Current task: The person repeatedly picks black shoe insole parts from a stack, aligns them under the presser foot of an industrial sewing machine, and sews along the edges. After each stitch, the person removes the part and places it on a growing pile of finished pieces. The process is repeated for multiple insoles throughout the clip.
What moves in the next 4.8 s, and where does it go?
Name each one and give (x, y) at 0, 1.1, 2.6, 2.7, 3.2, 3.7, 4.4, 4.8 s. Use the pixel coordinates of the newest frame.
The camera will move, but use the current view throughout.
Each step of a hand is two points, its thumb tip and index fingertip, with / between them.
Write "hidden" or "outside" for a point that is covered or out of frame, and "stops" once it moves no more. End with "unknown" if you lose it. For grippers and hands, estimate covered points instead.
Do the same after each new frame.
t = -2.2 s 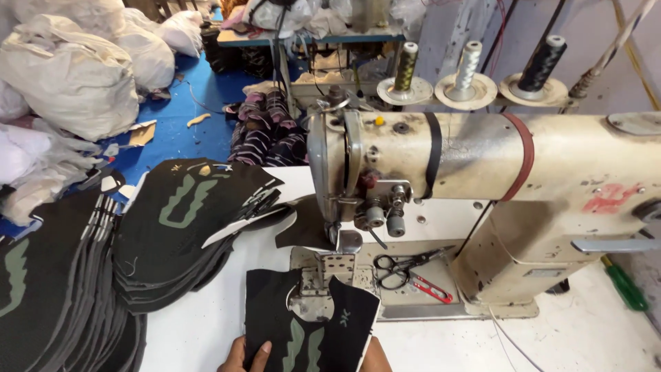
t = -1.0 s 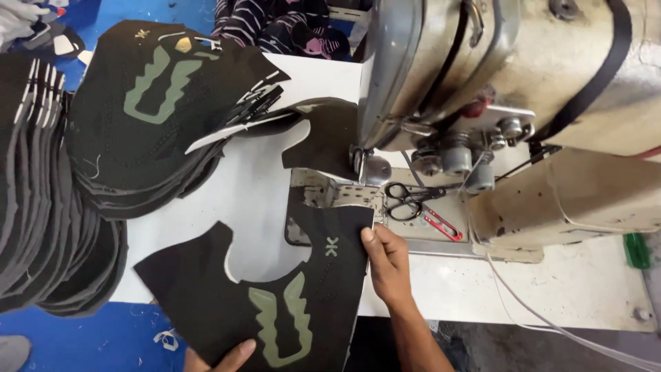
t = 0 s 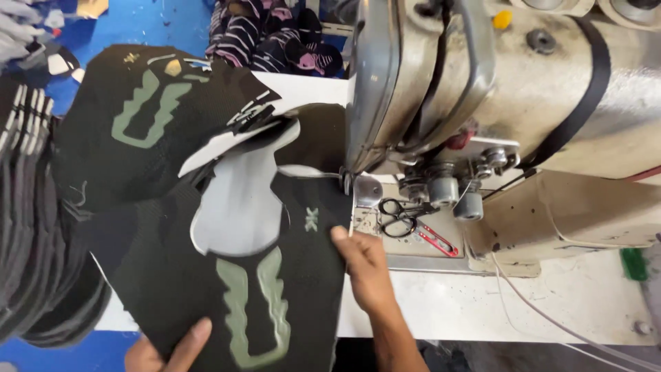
black shoe part with green print: (254, 300) (265, 284) (289, 161) (287, 151) (274, 130) (219, 183) (291, 242) (284, 216)
left hand: (200, 319)/(187, 285) (227, 292)/(216, 278) (244, 163)/(235, 153) (242, 152)/(232, 140) (239, 146)/(220, 124) (244, 246)/(241, 242) (264, 310)/(270, 299) (300, 294)/(290, 275)
right hand: (341, 223)/(330, 246) (381, 230)/(354, 235) (343, 243)/(334, 256) (341, 238)/(333, 252) (343, 219)/(343, 242) (344, 213)/(341, 236) (343, 223)/(339, 241) (338, 224)/(333, 242)

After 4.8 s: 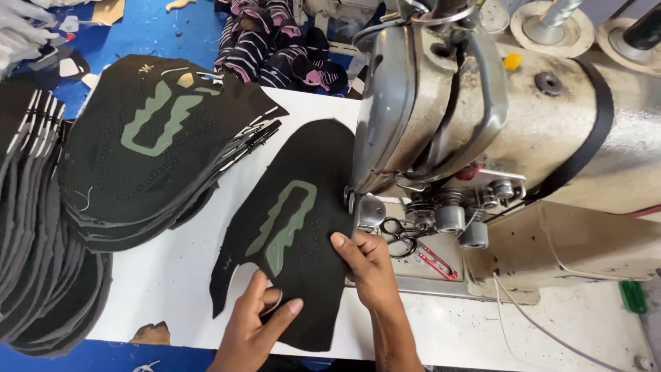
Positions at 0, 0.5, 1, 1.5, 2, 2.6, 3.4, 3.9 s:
black shoe part with green print: (285, 225) (295, 187) (295, 157) (306, 174) stops
black shoe part with green print: (17, 123) (17, 123) (17, 123) (17, 123) outside outside (251, 350) (248, 320)
left hand: (297, 305)/(287, 285) (299, 241)/(293, 219) (308, 195)/(295, 168) (160, 208)/(152, 188) outside outside outside/(190, 342) (192, 337)/(172, 304)
right hand: (339, 236)/(332, 254) (343, 238)/(335, 253) (343, 239)/(337, 253) (343, 302)/(336, 301) (340, 296)/(343, 298) (344, 294)/(345, 299) (346, 257)/(342, 285) (336, 259)/(324, 284)

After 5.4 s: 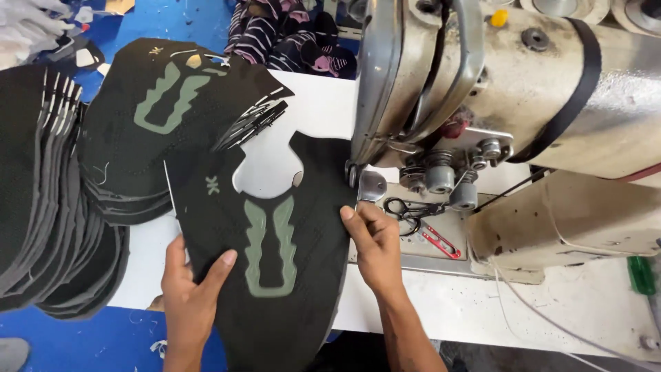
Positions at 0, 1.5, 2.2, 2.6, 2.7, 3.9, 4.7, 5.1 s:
black shoe part with green print: (270, 246) (291, 118) (224, 190) (291, 222) (291, 228) (304, 173) (304, 161) (304, 161)
left hand: (229, 255)/(207, 229) (267, 142)/(240, 106) (268, 263)/(255, 241) (312, 350)/(299, 324) (298, 346)/(291, 323) (313, 197)/(304, 200) (76, 179)/(39, 159) (4, 164)/outside
right hand: (344, 212)/(358, 237) (345, 212)/(340, 233) (349, 208)/(340, 223) (343, 220)/(336, 235) (345, 223)/(336, 232) (348, 219)/(337, 231) (339, 290)/(337, 293) (328, 297)/(332, 295)

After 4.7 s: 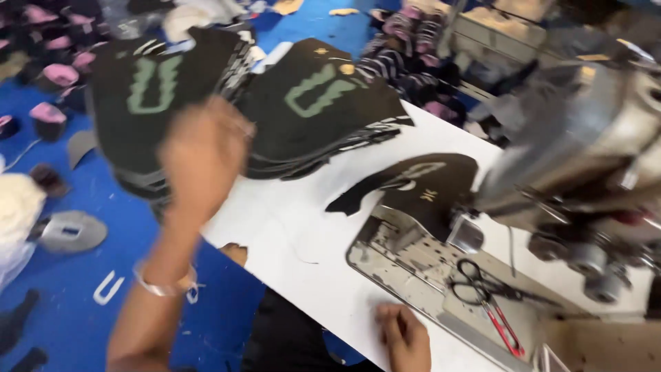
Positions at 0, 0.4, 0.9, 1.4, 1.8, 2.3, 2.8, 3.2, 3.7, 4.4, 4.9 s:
black shoe part with green print: (418, 181) (418, 181) (418, 181) (418, 181) (418, 181) (418, 181) (410, 181) (459, 131) hidden hidden hidden
black shoe part with green print: (155, 86) (182, 86) (179, 52) (306, 307) (309, 311) (313, 289) (328, 282) (336, 274) (331, 272) (358, 218) (383, 184)
left hand: (235, 126)/(223, 101) (170, 97)/(105, 97) (122, 53)/(92, 38) (266, 311)/(263, 273) (274, 322)/(271, 278) (281, 285)/(274, 251) (307, 285)/(284, 232) (317, 276)/(302, 222) (313, 280)/(287, 224) (341, 245)/(337, 209) (371, 206)/(364, 166)
right hand: (382, 311)/(378, 313) (370, 313)/(374, 313) (371, 305)/(375, 308) (428, 284)/(408, 293) (424, 270)/(413, 299) (418, 265)/(401, 280) (480, 241)/(454, 242) (477, 206)/(475, 204) (429, 255)/(424, 276) (408, 286)/(401, 307) (418, 274)/(405, 287)

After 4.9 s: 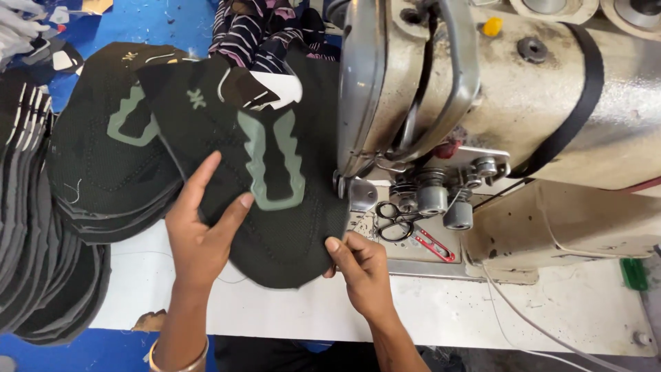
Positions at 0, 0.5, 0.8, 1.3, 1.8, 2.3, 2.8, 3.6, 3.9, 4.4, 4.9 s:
black shoe part with green print: (272, 160) (267, 126) (220, 137) (203, 220) (266, 239) (264, 197) (271, 176) (279, 166) (303, 171) stops
left hand: (249, 197)/(219, 156) (249, 163)/(219, 126) (236, 197)/(205, 162) (272, 273)/(264, 255) outside/(258, 341) (289, 273)/(277, 255) (295, 220)/(285, 189) (294, 162)/(297, 148) (281, 247)/(282, 241) (285, 243)/(282, 236) (285, 243)/(283, 233)
right hand: (332, 241)/(325, 258) (331, 218)/(325, 239) (335, 214)/(326, 236) (321, 218)/(314, 230) (331, 225)/(325, 233) (332, 240)/(325, 256) (336, 230)/(328, 245) (334, 236)/(330, 253) (326, 308)/(328, 310) (329, 313)/(333, 317) (333, 311)/(336, 314)

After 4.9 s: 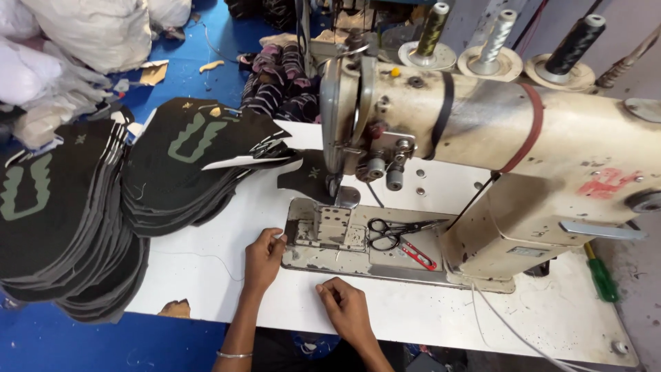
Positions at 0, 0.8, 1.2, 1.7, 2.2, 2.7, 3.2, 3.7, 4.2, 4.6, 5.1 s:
black shoe part with green print: (28, 188) (28, 188) (28, 188) (28, 188) (28, 188) (28, 188) (56, 174) (53, 173) (47, 166) (82, 207) (279, 307)
left hand: (282, 239)/(281, 232) (287, 237)/(284, 229) (286, 235)/(284, 226) (289, 232)/(286, 224) (291, 233)/(288, 224) (255, 227)/(252, 218) (46, 170)/outside (37, 174)/outside (22, 178)/outside (45, 254)/(17, 219) (248, 353)/(232, 319)
right hand: (320, 287)/(323, 293) (320, 282)/(322, 286) (318, 280)/(321, 284) (322, 281)/(325, 284) (324, 280)/(327, 284) (329, 278)/(332, 282) (331, 278)/(334, 283) (325, 276)/(328, 282) (324, 273)/(327, 280) (330, 273)/(330, 277) (342, 243)/(335, 255)

